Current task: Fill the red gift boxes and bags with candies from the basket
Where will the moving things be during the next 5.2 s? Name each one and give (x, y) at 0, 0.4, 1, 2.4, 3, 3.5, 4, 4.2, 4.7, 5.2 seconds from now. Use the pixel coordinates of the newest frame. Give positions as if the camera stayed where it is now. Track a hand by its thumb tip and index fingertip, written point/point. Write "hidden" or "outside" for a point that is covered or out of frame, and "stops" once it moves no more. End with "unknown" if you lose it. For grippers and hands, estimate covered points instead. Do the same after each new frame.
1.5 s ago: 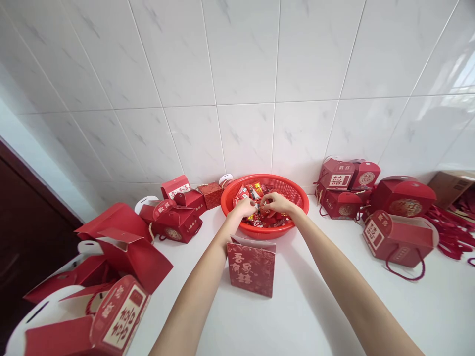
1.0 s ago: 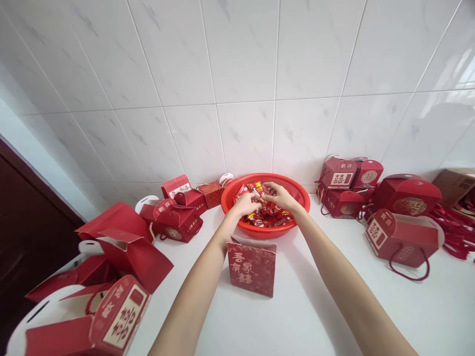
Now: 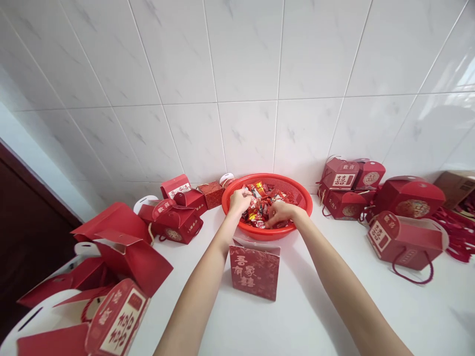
left hand: (249, 200)/(253, 197) (250, 200)/(254, 198) (258, 197)/(259, 197) (263, 209)/(268, 212) (262, 217)/(267, 219) (262, 210)/(269, 207) (265, 207)/(267, 207) (264, 208)/(267, 207) (264, 202)/(270, 202) (268, 224)/(268, 220)
right hand: (268, 224)/(272, 223) (281, 227)/(277, 224) (269, 202)/(274, 202) (271, 195)/(272, 199) (275, 212)/(270, 205) (274, 210)/(273, 204) (271, 207)/(273, 204) (268, 205)/(272, 207) (268, 200)/(270, 204) (273, 214)/(271, 209)

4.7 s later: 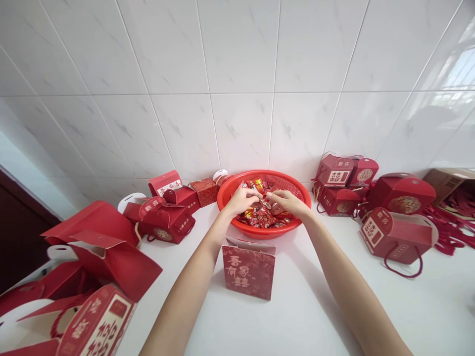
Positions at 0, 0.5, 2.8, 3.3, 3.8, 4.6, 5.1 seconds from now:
left hand: (260, 199)/(265, 200) (263, 222)/(263, 218) (260, 211)/(268, 208) (254, 195)/(260, 191) (253, 193)/(259, 187) (259, 200)/(264, 199) (266, 205)/(264, 204)
right hand: (263, 197)/(266, 201) (268, 212)/(267, 206) (268, 189)/(270, 188) (267, 186)/(265, 187) (273, 195)/(271, 189) stops

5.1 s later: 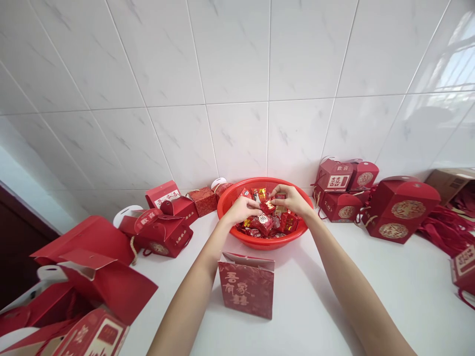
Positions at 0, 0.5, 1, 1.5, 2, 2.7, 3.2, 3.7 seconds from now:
floral red gift bag with gold characters: (246, 288) (246, 288) (246, 288) (246, 288) (246, 288) (247, 289) (249, 256) (264, 273)
handful of red wrapped candies: hidden (269, 205) (270, 202) (265, 190) (250, 194) (267, 194) (265, 205) (270, 221)
left hand: (265, 214)/(263, 213) (263, 214)/(262, 212) (261, 208)/(261, 204) (255, 194)/(253, 186) (238, 192)/(233, 183) (231, 265)/(235, 268) (235, 232)/(248, 234) (249, 249)/(259, 240)
right hand: (269, 202)/(273, 197) (269, 205)/(272, 201) (266, 205)/(267, 195) (265, 192)/(270, 191) (254, 203)/(259, 197) (268, 204)/(271, 196) (262, 217)/(264, 210) (262, 232)/(265, 226)

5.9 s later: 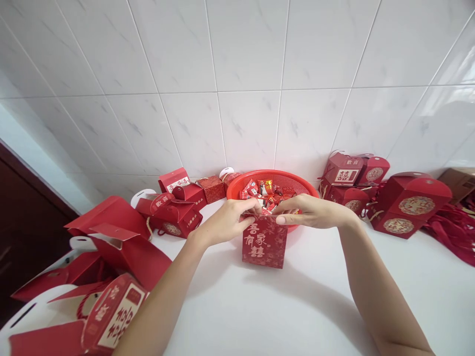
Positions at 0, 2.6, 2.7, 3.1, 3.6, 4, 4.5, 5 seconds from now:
floral red gift bag with gold characters: (264, 240) (370, 216) stops
plain red gift bag with oval window: (132, 256) (135, 253) (150, 249) (239, 253) (255, 262) stops
left hand: (252, 219)/(260, 220) (300, 355)/(304, 336) (289, 333)/(298, 315) (234, 210)/(241, 211) (261, 231)/(262, 234) (255, 196)/(258, 201) (262, 226)/(272, 217) (260, 225)/(266, 225)
right hand: (275, 222)/(285, 226) (155, 216)/(153, 221) (171, 208)/(169, 215) (247, 209)/(253, 220) (279, 201)/(279, 198) (284, 211)/(278, 201) unknown

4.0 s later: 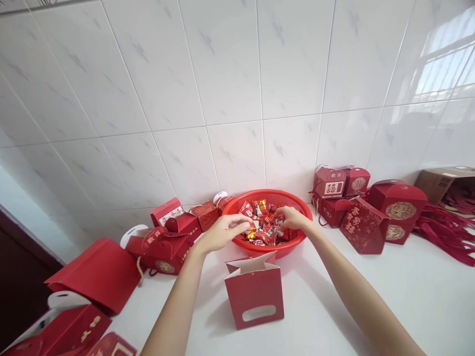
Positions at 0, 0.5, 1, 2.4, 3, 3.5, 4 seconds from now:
left hand: (249, 221)/(253, 226) (261, 250)/(271, 239) (258, 249)/(265, 249) (260, 237)/(262, 241) (252, 212)/(256, 206) (263, 251)/(262, 249) (261, 252)/(263, 256)

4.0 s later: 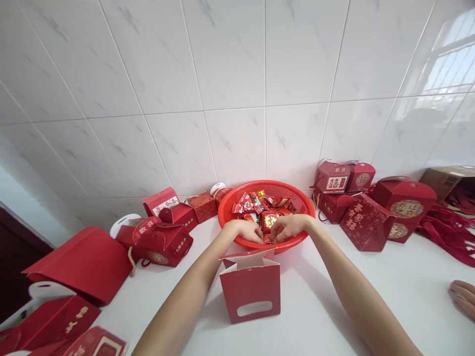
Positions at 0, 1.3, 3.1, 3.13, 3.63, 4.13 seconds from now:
left hand: (258, 247)/(260, 250) (257, 210)/(261, 205) (261, 225)/(266, 223) (262, 224)/(265, 223) (262, 228)/(273, 233) (240, 229)/(252, 218)
right hand: (280, 240)/(277, 238) (267, 213)/(269, 215) unknown

